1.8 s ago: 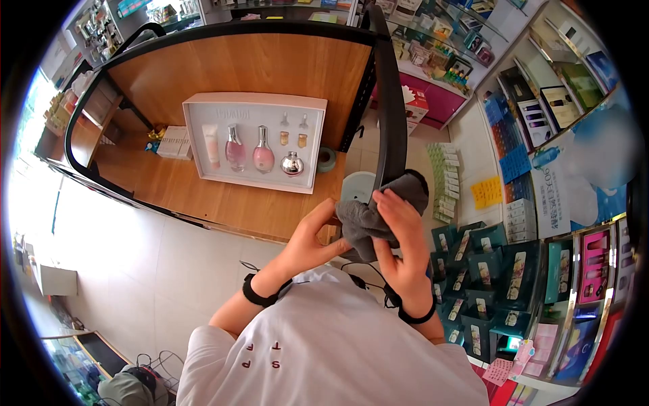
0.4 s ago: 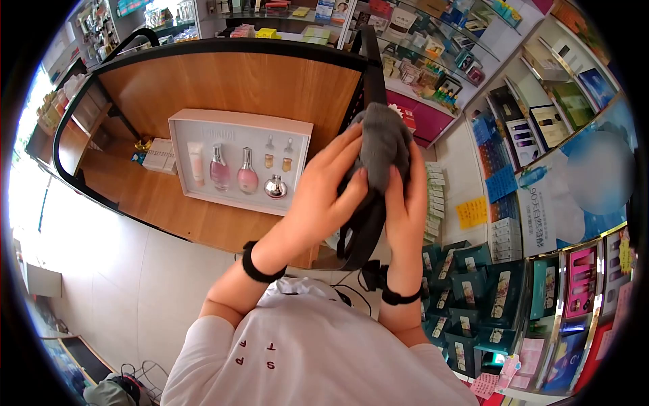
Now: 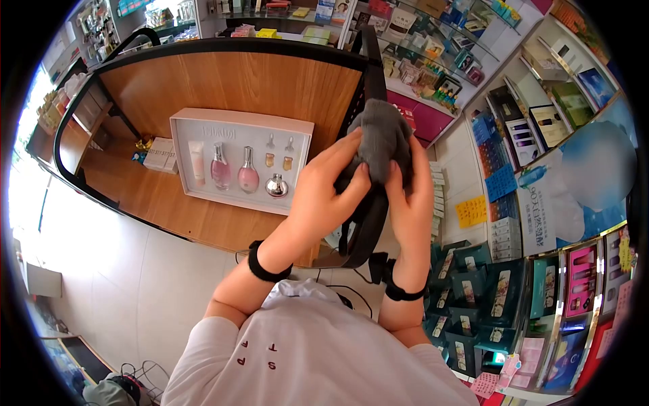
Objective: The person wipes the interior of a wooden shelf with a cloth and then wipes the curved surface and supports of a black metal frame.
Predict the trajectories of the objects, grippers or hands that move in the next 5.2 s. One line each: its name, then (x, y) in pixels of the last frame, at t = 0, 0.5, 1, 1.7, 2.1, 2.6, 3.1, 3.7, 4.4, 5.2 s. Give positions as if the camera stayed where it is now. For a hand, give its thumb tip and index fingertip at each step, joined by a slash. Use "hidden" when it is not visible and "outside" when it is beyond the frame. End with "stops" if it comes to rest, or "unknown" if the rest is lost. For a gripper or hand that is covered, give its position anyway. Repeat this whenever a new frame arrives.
gray cleaning cloth: (381, 138) (372, 220) (381, 206) (383, 73) (373, 66) (374, 82) (391, 130) (396, 96) (384, 166) (371, 175)
left hand: (363, 166)/(360, 135) (342, 252)/(354, 220) (349, 231)/(364, 189) (365, 80)/(368, 62) (360, 79)/(361, 66) (354, 98)/(357, 88) (359, 131)/(374, 110) (375, 73)/(384, 70) (359, 197)/(358, 145) (347, 182)/(357, 144)
right hand: (387, 161)/(407, 131) (376, 247)/(395, 209) (384, 229)/(405, 194) (392, 86)/(397, 73) (386, 72)/(388, 58) (381, 89)/(389, 79) (387, 168)/(406, 142) (398, 134)/(405, 116) (393, 216)/(416, 178) (369, 186)/(388, 183)

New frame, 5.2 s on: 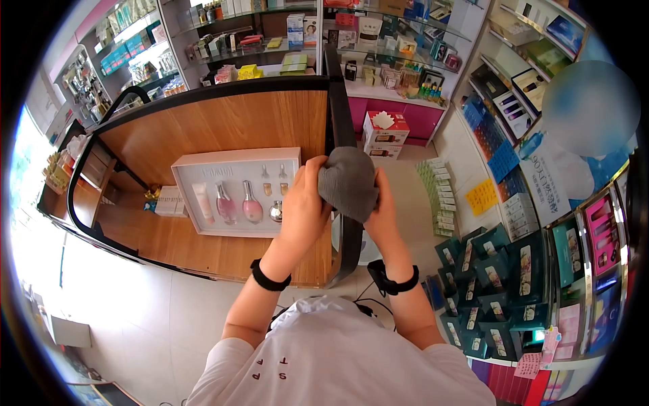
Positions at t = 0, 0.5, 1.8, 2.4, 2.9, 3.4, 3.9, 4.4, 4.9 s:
gray cleaning cloth: (349, 182) (342, 122) (349, 190) (340, 111) (340, 114) (348, 201) (324, 264) (343, 208) (338, 100)
left hand: (328, 193)/(325, 157) (336, 137)/(328, 131) (334, 214)/(330, 196) (332, 134)/(321, 121) (329, 145)/(319, 141) (329, 221)/(323, 209) (323, 250)/(320, 244) (319, 181)/(311, 173) (330, 122)/(318, 118)
right hand: (351, 192)/(368, 185) (351, 126)/(360, 119) (354, 211)/(358, 188) (342, 120)/(341, 114) (352, 143)/(349, 145) (355, 222)/(357, 201) (346, 253)/(352, 245) (364, 195)/(366, 182) (342, 109)/(341, 114)

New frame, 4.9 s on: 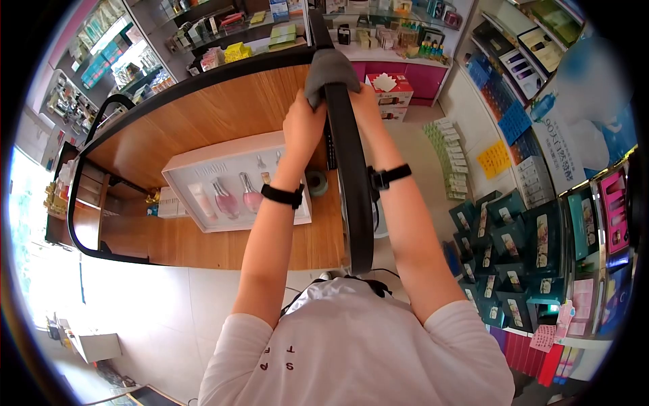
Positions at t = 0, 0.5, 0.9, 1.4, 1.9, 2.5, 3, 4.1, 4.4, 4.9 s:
gray cleaning cloth: (331, 72) (334, 88) (343, 118) (341, 112) (332, 73) (345, 135) (341, 262) (344, 267) (355, 226) (338, 103)
left hand: (324, 99)/(310, 96) (325, 124)/(312, 122) (329, 154)/(322, 152) (333, 132)/(325, 119) (328, 105)/(312, 101) (331, 175)/(319, 166) (341, 246)/(337, 238) (326, 222)/(320, 219) (317, 185)/(304, 186) (328, 123)/(314, 116)
right hand: (336, 82)/(337, 87) (352, 125)/(348, 132) (361, 161)/(357, 162) (343, 127)/(340, 116) (338, 89)/(333, 84) (360, 174)/(354, 168) (352, 249)/(356, 239) (366, 224)/(378, 220) (375, 196)/(387, 189) (337, 122)/(339, 104)

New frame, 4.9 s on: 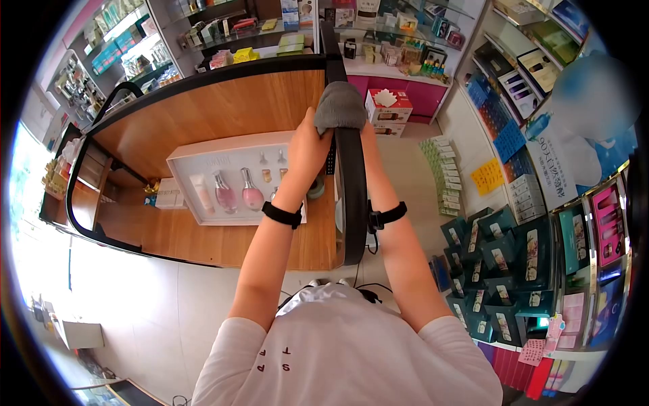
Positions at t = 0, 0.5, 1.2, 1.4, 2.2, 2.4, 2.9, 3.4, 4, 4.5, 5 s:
gray cleaning cloth: (341, 107) (347, 145) (332, 267) (337, 270) (352, 245) (350, 205) (351, 214) (342, 124) (338, 79) (341, 113) (350, 248)
left hand: (331, 124)/(318, 116) (329, 180)/(320, 173) (312, 264)/(312, 252) (312, 261)/(313, 251) (311, 202)/(301, 201) (315, 187)/(302, 178) (334, 207)/(318, 192) (323, 148)/(311, 137) (328, 103)/(314, 100) (327, 152)/(315, 149) (341, 236)/(327, 221)
right hand: (339, 124)/(342, 109) (355, 190)/(360, 171) (357, 263)/(359, 260) (354, 267)/(359, 267) (380, 200)/(388, 201) (359, 194)/(367, 182) (344, 210)/(351, 195) (343, 133)/(343, 125) (333, 106)/(334, 108) (354, 174)/(356, 169) (346, 231)/(353, 225)

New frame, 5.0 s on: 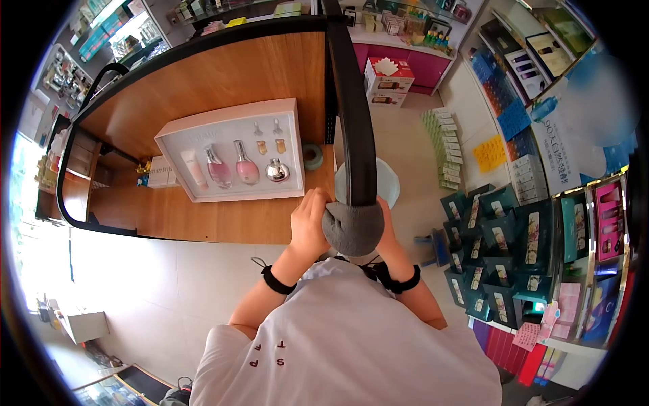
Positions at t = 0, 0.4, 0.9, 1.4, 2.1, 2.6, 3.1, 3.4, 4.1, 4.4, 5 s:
gray cleaning cloth: (353, 227) (343, 90) (338, 59) (348, 84) (356, 171) (362, 170) (354, 102) (347, 71) (358, 147) (357, 170) (350, 91)
left hand: (343, 214)/(329, 198) (309, 112)/(297, 98) (326, 84)/(312, 68) (328, 127)/(318, 105) (336, 205)/(326, 179) (337, 214)/(316, 135) (329, 113)/(316, 99) (325, 79)/(324, 90) (326, 158)/(327, 153) (341, 193)/(323, 163) (324, 98)/(315, 85)
right hand: (349, 208)/(356, 201) (372, 107)/(377, 94) (344, 77)/(347, 70) (355, 149)/(354, 139) (370, 218)/(377, 175) (381, 201)/(389, 138) (382, 108)/(366, 83) (371, 80)/(362, 59) (393, 169)/(388, 127) (381, 186)/(379, 148) (379, 100)/(366, 72)

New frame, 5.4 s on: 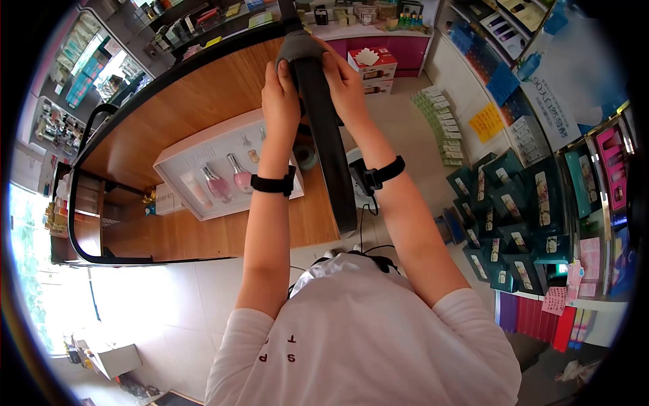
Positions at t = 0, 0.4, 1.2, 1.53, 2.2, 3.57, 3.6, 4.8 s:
gray cleaning cloth: (300, 48) (307, 67) (327, 135) (323, 118) (285, 45) (307, 79) (304, 75) (330, 162)
left hand: (283, 59)/(287, 70) (287, 84)/(285, 100) (309, 144)/(305, 133) (317, 130)/(306, 116) (284, 66)/(281, 78) (298, 106)/(287, 81) (296, 102)/(285, 77) (296, 194)/(297, 166)
right hand: (320, 56)/(312, 43) (335, 80)/(324, 62) (341, 149)/(338, 119) (321, 113)/(320, 99) (289, 26)/(287, 27) (333, 55)/(304, 59) (329, 51)/(302, 55) (356, 173)/(334, 137)

